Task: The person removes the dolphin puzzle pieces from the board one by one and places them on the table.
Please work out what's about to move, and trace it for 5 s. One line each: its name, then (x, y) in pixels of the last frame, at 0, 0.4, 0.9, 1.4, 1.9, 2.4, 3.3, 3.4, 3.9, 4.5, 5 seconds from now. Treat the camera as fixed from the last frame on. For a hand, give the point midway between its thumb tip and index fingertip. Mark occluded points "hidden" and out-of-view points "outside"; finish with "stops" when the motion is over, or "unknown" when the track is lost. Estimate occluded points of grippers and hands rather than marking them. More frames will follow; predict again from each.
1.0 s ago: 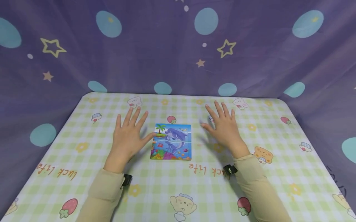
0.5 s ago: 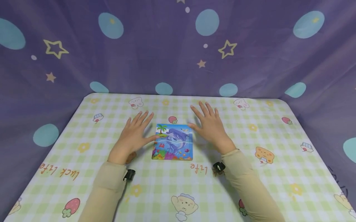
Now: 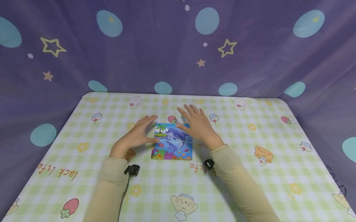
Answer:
palm tree puzzle piece: (161, 129) (161, 129) (161, 129) (161, 130) (161, 130) (161, 129) (162, 129) (162, 129) (169, 126) (184, 117) (195, 110)
right hand: (173, 116) (166, 120) (161, 125) (159, 132) (159, 131) (158, 130) (160, 127) (160, 127) (166, 123) (181, 115) (192, 108)

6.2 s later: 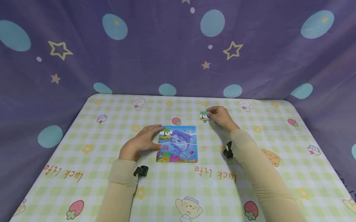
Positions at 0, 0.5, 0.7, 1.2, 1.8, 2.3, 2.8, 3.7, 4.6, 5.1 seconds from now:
right hand: (203, 112) (203, 112) (202, 112) (194, 114) (184, 118) (176, 124) (174, 129) (173, 133) (171, 129) (173, 125)

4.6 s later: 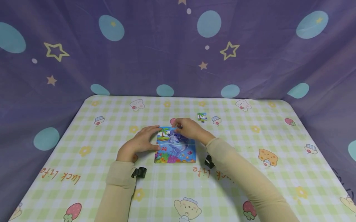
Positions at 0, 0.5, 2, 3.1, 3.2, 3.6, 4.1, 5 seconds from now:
dolphin head puzzle piece: (175, 131) (176, 130) (200, 121) (215, 117) stops
right hand: (169, 130) (171, 126) (197, 117) (212, 113) (213, 113) (213, 113) (214, 112) (204, 116)

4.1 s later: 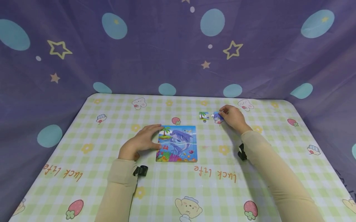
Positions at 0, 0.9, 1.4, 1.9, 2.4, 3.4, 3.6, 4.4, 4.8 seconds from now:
right hand: (216, 112) (206, 116) (198, 121) (191, 126) (184, 133) (183, 135) stops

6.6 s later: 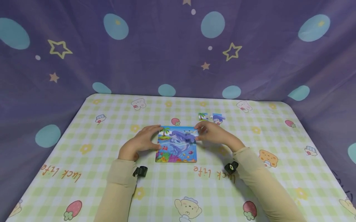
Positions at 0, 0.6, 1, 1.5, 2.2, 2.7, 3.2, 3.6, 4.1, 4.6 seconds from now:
sky and dolphin fin puzzle piece: (192, 135) (203, 129) (209, 127) (218, 124) (226, 120) (229, 119) stops
right hand: (191, 134) (202, 129) (209, 127) (217, 124) (225, 120) (229, 119) (229, 118) (229, 118) (230, 118) (226, 118)

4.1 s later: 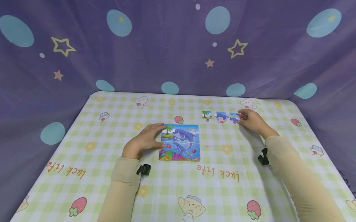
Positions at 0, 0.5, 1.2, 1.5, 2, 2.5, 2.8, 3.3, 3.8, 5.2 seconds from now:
right hand: (233, 116) (230, 116) (218, 121) (211, 123) (195, 125) (179, 128) (171, 129) (165, 134) (163, 139) (163, 136)

